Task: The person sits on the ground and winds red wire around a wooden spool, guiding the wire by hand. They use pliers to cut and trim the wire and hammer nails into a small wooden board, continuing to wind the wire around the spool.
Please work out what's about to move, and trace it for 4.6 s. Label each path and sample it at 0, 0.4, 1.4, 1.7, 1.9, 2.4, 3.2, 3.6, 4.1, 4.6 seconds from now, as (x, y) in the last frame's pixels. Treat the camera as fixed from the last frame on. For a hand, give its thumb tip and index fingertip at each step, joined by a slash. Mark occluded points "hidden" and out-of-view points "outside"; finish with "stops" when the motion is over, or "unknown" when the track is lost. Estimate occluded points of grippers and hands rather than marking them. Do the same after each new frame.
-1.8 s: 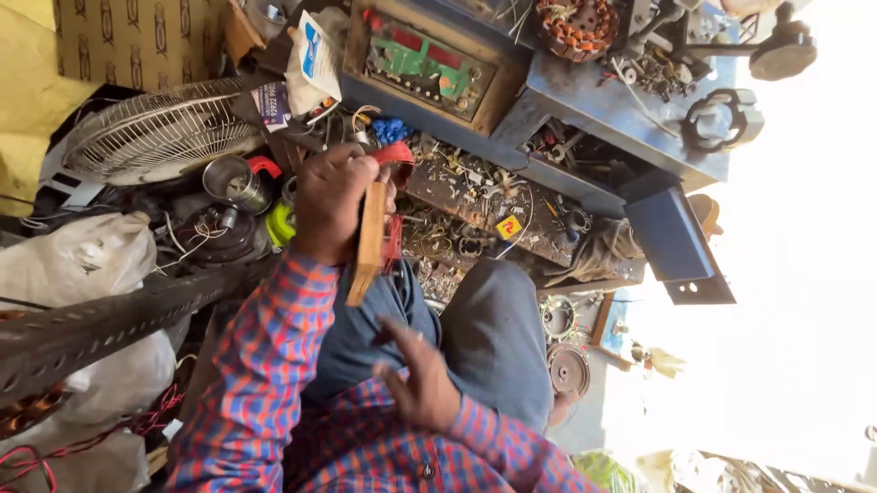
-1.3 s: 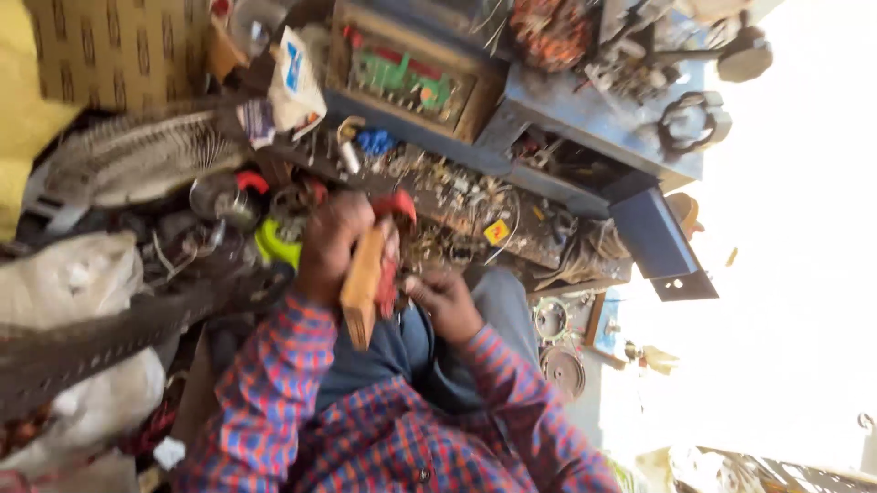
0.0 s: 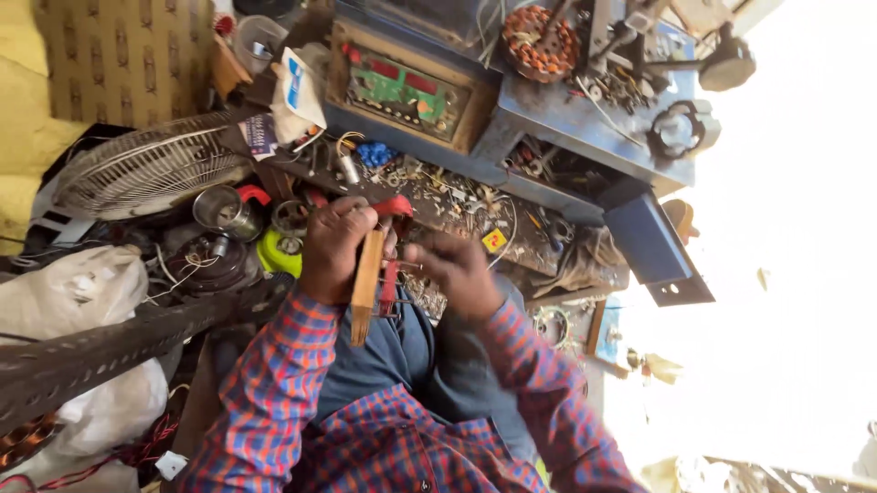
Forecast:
wooden winding board with nails: (367, 282) (343, 255) (375, 276) (370, 278) (375, 256) (373, 281) (375, 263) (385, 283) (379, 262) (366, 273)
thin red winding wire: (388, 286) (363, 247) (397, 278) (392, 281) (397, 255) (392, 286) (397, 260) (407, 288) (403, 260) (389, 273)
left hand: (367, 211)/(379, 226) (315, 169)/(332, 180) (377, 211)/(384, 230) (371, 201)/(400, 202) (372, 178)/(380, 193) (375, 207)/(387, 219) (359, 179)/(371, 187) (392, 224)/(380, 246) (390, 195)/(381, 220) (360, 195)/(364, 209)
right hand: (410, 253)/(408, 259) (374, 384)/(380, 326) (417, 304)/(410, 299) (408, 317)/(401, 309) (375, 421)/(377, 344) (406, 317)/(401, 312) (393, 356)/(394, 320) (429, 256)/(435, 248) (399, 367)/(395, 368) (378, 378)/(385, 334)

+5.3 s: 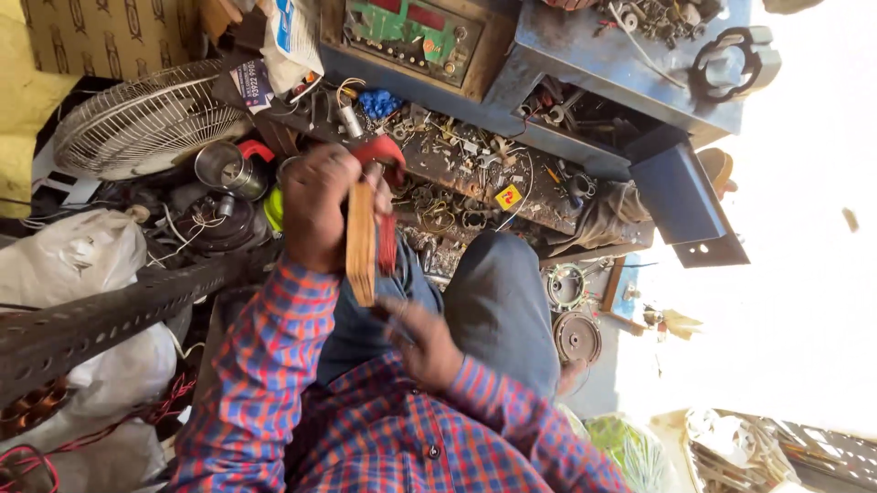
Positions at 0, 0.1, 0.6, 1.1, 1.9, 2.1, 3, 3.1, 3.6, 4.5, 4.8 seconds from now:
wooden winding board with nails: (360, 241) (355, 226) (376, 265) (381, 283) (384, 266) (366, 257) (358, 229) (363, 229) (358, 236) (358, 211) (380, 270)
thin red winding wire: (386, 242) (379, 224) (401, 270) (403, 286) (406, 276) (392, 262) (380, 227) (387, 228) (383, 235) (382, 210) (404, 272)
left hand: (349, 159)/(363, 171) (334, 140)/(340, 160) (376, 190)/(381, 205) (394, 224)/(403, 236) (386, 206)/(385, 230) (365, 178)/(374, 197) (342, 140)/(347, 165) (358, 147)/(363, 166) (348, 146)/(354, 165) (348, 130)/(352, 151) (386, 195)/(385, 216)
right hand: (388, 332)/(381, 302) (381, 370)/(364, 331) (411, 289)/(405, 295) (414, 269)/(417, 262) (429, 242)/(431, 236) (406, 278)/(400, 288) (387, 381)/(382, 310) (397, 394)/(376, 344) (384, 344)/(369, 309) (394, 369)/(380, 359) (423, 242)/(428, 251)

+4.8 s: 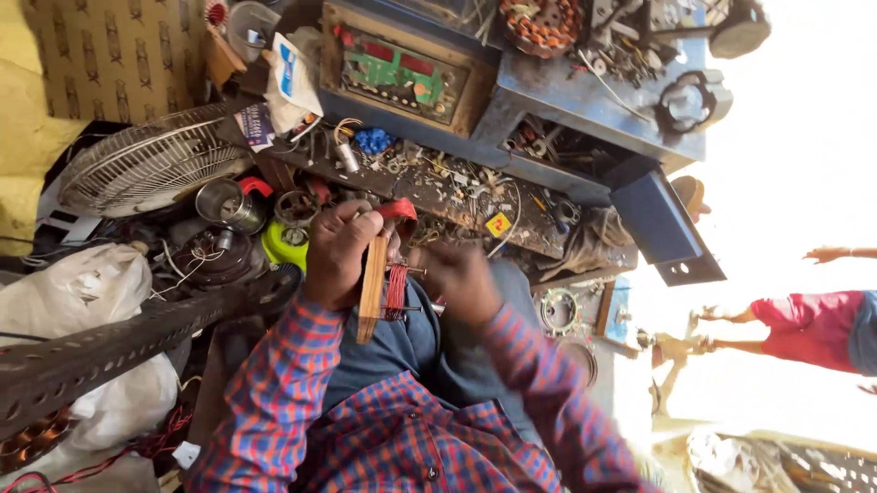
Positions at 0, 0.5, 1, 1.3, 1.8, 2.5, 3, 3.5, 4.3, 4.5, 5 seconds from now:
wooden winding board with nails: (371, 288) (372, 296) (352, 259) (372, 300) (355, 287) (380, 295) (361, 272) (323, 269) (353, 307) (335, 319) (318, 298)
thin red winding wire: (396, 290) (393, 294) (375, 257) (396, 303) (376, 281) (400, 295) (381, 265) (344, 263) (373, 295) (358, 307) (344, 300)
left hand: (375, 216)/(374, 236) (381, 231)/(386, 249) (345, 188)/(351, 205) (376, 234)/(377, 252) (356, 217)/(356, 243) (385, 230)/(386, 246) (353, 197)/(358, 218) (304, 195)/(308, 208) (297, 296)/(307, 306) (282, 288)/(292, 301) (289, 214)/(297, 244)
right hand: (414, 260)/(419, 268) (420, 276)/(412, 274) (387, 391)/(368, 360) (412, 264)/(417, 266) (410, 312)/(409, 317) (423, 268)/(425, 259) (391, 374)/(382, 354) (367, 371)/(353, 360) (391, 319)/(392, 324) (379, 329)/(381, 337) (394, 329)/(388, 322)

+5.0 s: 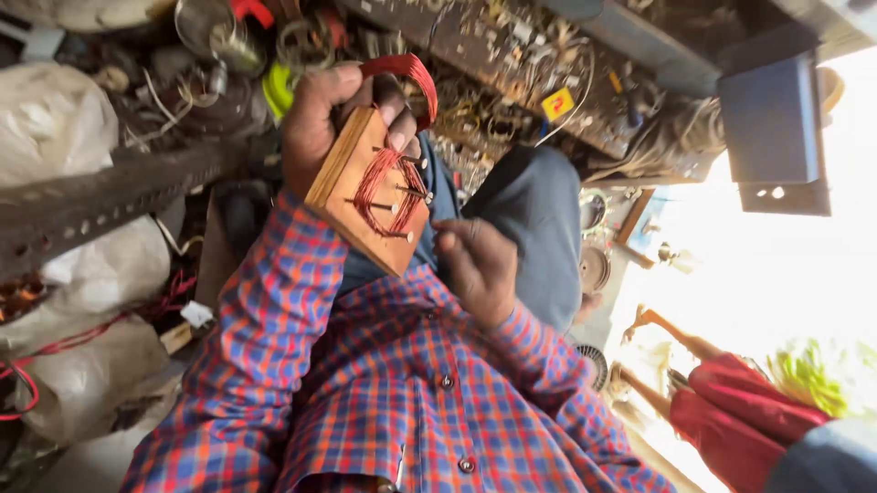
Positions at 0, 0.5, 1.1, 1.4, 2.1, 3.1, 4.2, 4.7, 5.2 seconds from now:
wooden winding board with nails: (370, 192) (397, 133) (410, 139) (419, 204) (421, 203) (399, 150) (410, 202) (423, 191) (377, 143)
thin red winding wire: (391, 193) (432, 136) (443, 134) (444, 212) (445, 212) (426, 152) (428, 214) (444, 210) (409, 145)
left hand: (343, 70)/(348, 116) (399, 10)/(407, 42) (420, 13)/(420, 53) (443, 128)/(435, 159) (444, 121)/(448, 149) (403, 32)/(405, 66) (427, 123)/(420, 154) (441, 123)/(433, 147) (382, 28)/(376, 70)
right hand: (444, 237)/(438, 227) (452, 326)/(426, 310) (409, 317)/(403, 260) (468, 176)/(471, 175) (469, 167)/(475, 154) (415, 286)/(399, 255) (437, 192)/(431, 191) (471, 175)/(475, 164) (408, 312)/(397, 280)

